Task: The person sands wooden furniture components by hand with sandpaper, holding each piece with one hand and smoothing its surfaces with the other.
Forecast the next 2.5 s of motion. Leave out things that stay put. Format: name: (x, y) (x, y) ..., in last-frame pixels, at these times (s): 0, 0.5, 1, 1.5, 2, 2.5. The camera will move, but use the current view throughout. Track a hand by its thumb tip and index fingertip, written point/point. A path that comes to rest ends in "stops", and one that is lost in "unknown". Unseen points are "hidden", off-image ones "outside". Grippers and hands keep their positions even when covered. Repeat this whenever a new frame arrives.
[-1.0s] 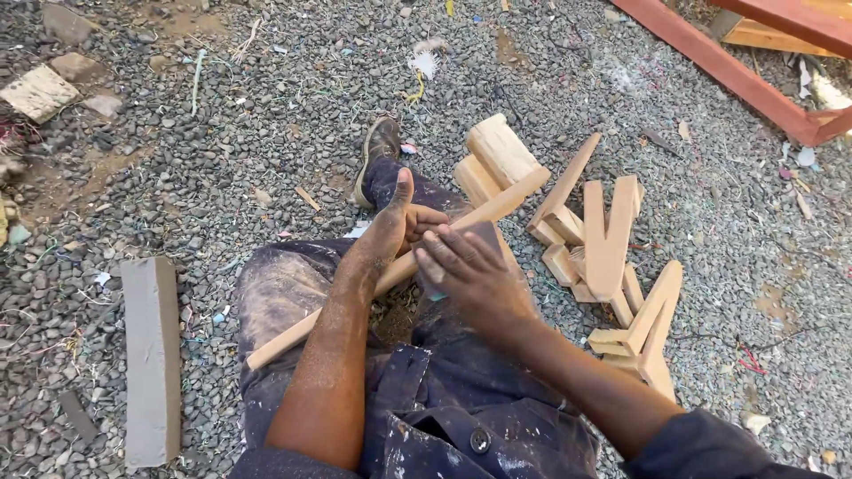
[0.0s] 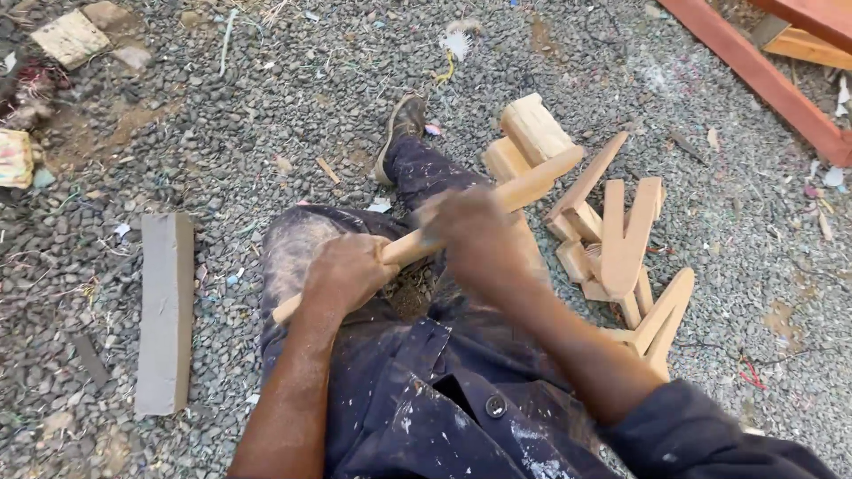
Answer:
long forked wooden piece: (426, 239) (428, 233) (439, 232) (441, 225) (439, 225) (450, 217)
dark sandpaper sheet: (450, 224) (473, 205) (535, 185) (491, 186) (469, 196) (383, 241)
left hand: (394, 264)/(389, 263) (399, 261)/(395, 255) (405, 250)/(391, 263) (381, 267)/(353, 265) (379, 263)/(360, 261) (386, 265)/(350, 259)
right hand: (456, 230)/(430, 220) (469, 203)/(446, 208) (553, 204)/(528, 172) (498, 194)/(482, 172) (464, 187)/(455, 209) (407, 242)/(360, 210)

